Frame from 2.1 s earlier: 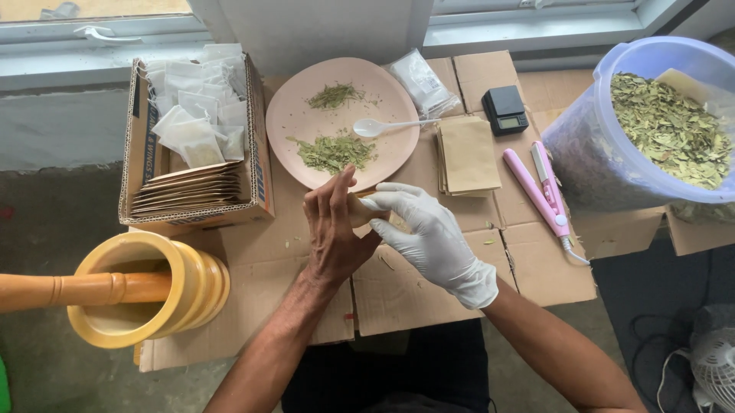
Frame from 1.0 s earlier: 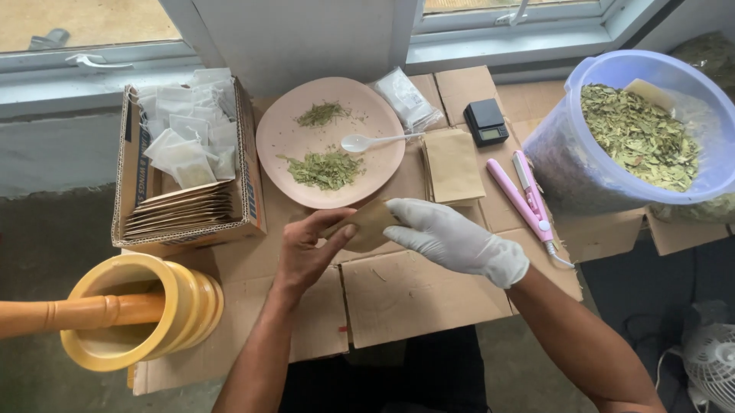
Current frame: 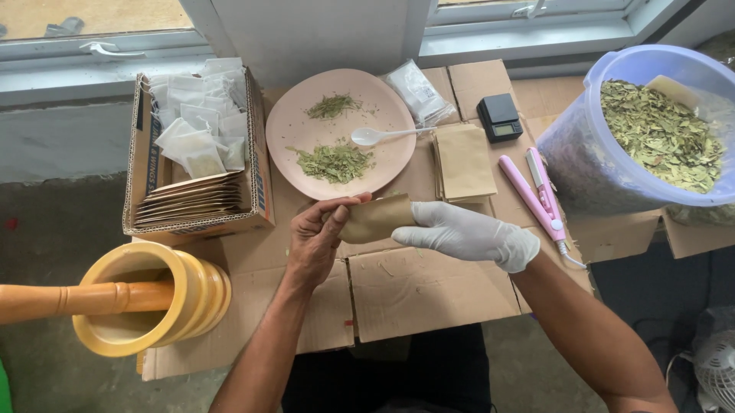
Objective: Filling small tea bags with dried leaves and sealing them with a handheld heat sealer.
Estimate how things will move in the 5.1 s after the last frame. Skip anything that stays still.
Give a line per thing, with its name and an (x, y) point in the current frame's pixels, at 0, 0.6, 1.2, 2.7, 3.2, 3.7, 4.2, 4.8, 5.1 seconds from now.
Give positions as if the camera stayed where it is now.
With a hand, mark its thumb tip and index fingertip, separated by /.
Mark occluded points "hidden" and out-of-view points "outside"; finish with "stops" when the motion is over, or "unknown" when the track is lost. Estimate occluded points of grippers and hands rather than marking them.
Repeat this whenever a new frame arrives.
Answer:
brown paper pouch: (377, 218) (382, 217) (376, 210) (361, 196) (378, 239) (373, 251) (379, 244) (387, 224) (379, 221)
left hand: (346, 205)/(358, 195) (342, 213)/(356, 188) (350, 222)/(358, 192) (339, 211)/(339, 180) (373, 222)/(376, 212) (367, 214)/(367, 213) (364, 209)/(364, 209) (363, 213)/(369, 208) (352, 211)/(358, 206)
right hand: (374, 238)/(356, 219) (384, 231)/(369, 216) (380, 217)/(370, 201) (381, 197)/(387, 180) (379, 222)/(383, 216) (381, 223)/(385, 224) (384, 209)/(383, 209) (406, 190)/(406, 177) (510, 194)/(546, 160)

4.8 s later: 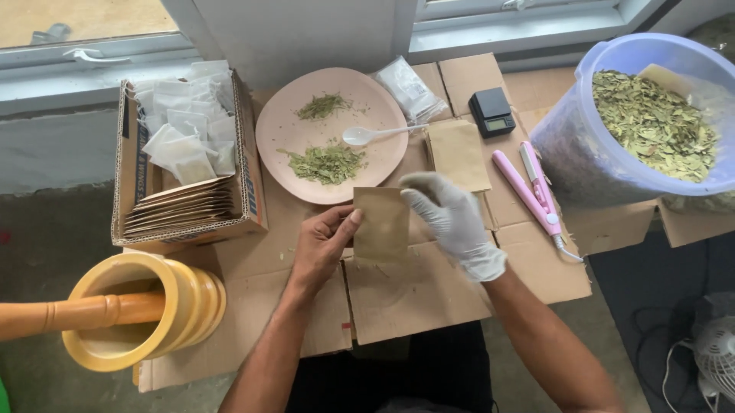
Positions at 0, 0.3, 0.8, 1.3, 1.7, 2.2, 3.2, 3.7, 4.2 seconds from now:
pink handheld heat sealer: (533, 192) (529, 185) (541, 178) (429, 215) (416, 216) (415, 212) (410, 205) stops
right hand: (399, 190)/(399, 176) (505, 189)/(539, 154) (527, 192)/(553, 163) (414, 242)/(421, 193) (410, 232)/(414, 202) (411, 220)/(411, 200) (401, 211)/(400, 191) stops

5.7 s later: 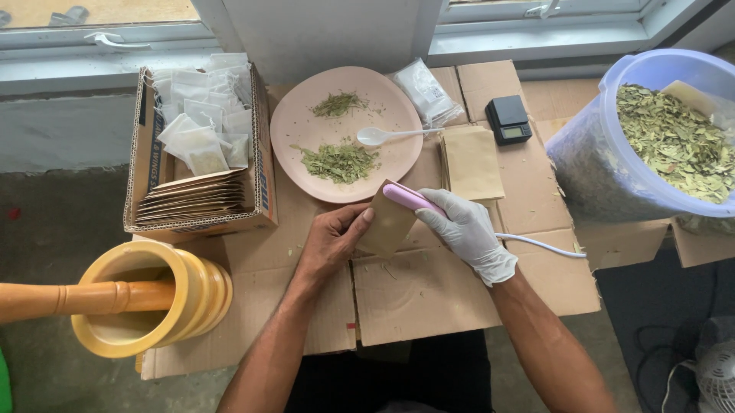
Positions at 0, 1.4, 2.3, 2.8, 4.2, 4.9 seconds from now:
brown paper pouch: (388, 219) (388, 220) (387, 224) (259, 174) (250, 163) (242, 160)
pink handheld heat sealer: (424, 204) (423, 205) (444, 200) (537, 184) (533, 195) (533, 192)
left hand: (373, 208)/(380, 201) (373, 210)/(381, 201) (375, 214)/(384, 205) (243, 172)/(233, 157) (247, 171)/(244, 162) (229, 173)/(231, 142)
right hand: (415, 211)/(416, 189) (415, 213)/(416, 191) (427, 216)/(428, 179) (526, 194)/(540, 161) (515, 196)/(538, 175) (521, 192)/(541, 173)

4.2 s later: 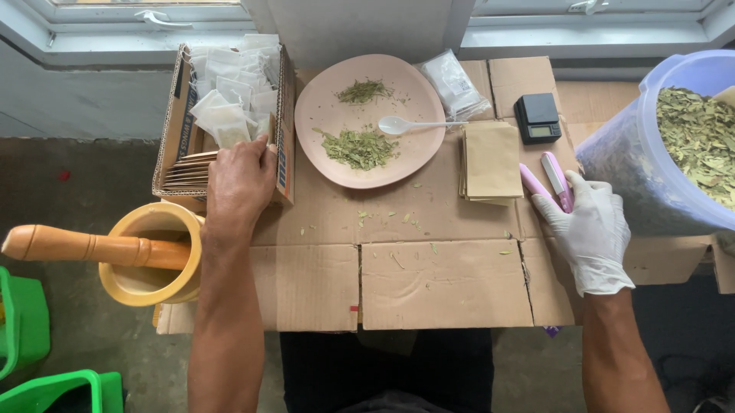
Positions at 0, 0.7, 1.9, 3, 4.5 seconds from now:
brown paper pouch: (273, 140) (266, 137) (264, 144) (261, 151) (261, 151)
left hand: (269, 147)/(267, 139) (253, 147)/(257, 118) (239, 154)/(247, 140) (194, 109)/(204, 115) (197, 55)/(203, 58)
right hand: (536, 196)/(564, 176) (543, 192)/(567, 175) (551, 189)/(566, 175) (559, 186)/(570, 176) (550, 194)/(581, 163)

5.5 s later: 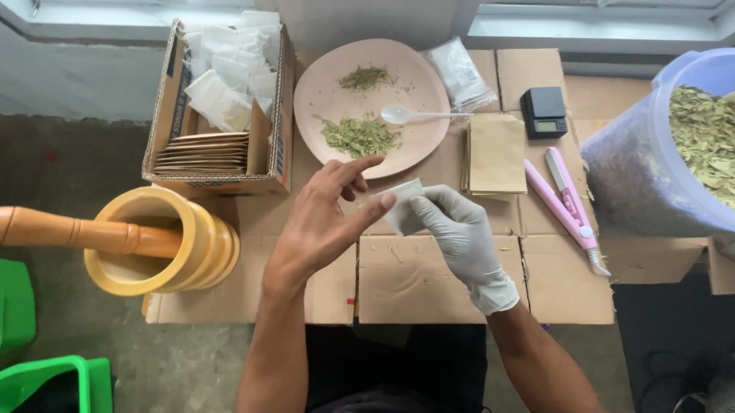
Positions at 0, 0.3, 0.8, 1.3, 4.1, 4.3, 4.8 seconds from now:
white filled tea bag: (404, 206) (397, 212) (407, 210) (438, 209) (366, 189) stops
left hand: (388, 204)/(379, 160) (397, 209)/(394, 195) (389, 196)/(389, 192) (386, 218)/(377, 212) (354, 202)/(338, 142) (355, 203)/(336, 145) (357, 206)/(336, 150)
right hand: (405, 199)/(402, 199) (386, 203)/(387, 194) (420, 192)/(419, 191) (449, 189)/(449, 186) (664, 201)/(676, 155) (629, 192)/(638, 155) (544, 213)/(589, 181)

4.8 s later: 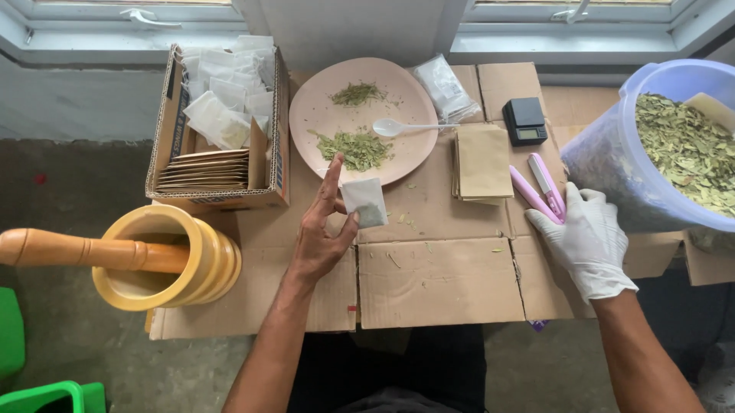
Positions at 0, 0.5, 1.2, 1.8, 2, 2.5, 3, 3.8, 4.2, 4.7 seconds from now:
pink handheld heat sealer: (548, 197) (559, 195) (437, 213) (422, 210) (419, 206) (411, 199) (409, 204) stops
white filled tea bag: (364, 203) (369, 211) (387, 224) (388, 221) (385, 216) (378, 206) (381, 209) (377, 213) stops
left hand: (356, 215)/(335, 163) (357, 217)/(346, 167) (373, 222)/(385, 170) (378, 217)/(392, 166) (377, 215)/(385, 162) (377, 204)/(378, 157) (374, 210)/(378, 163) stops
right hand: (531, 216)/(570, 185) (551, 209)/(572, 200) (425, 232)/(429, 198) (413, 217)/(416, 201) (411, 213)/(415, 197) (402, 205)/(406, 189) (400, 212)/(403, 194) stops

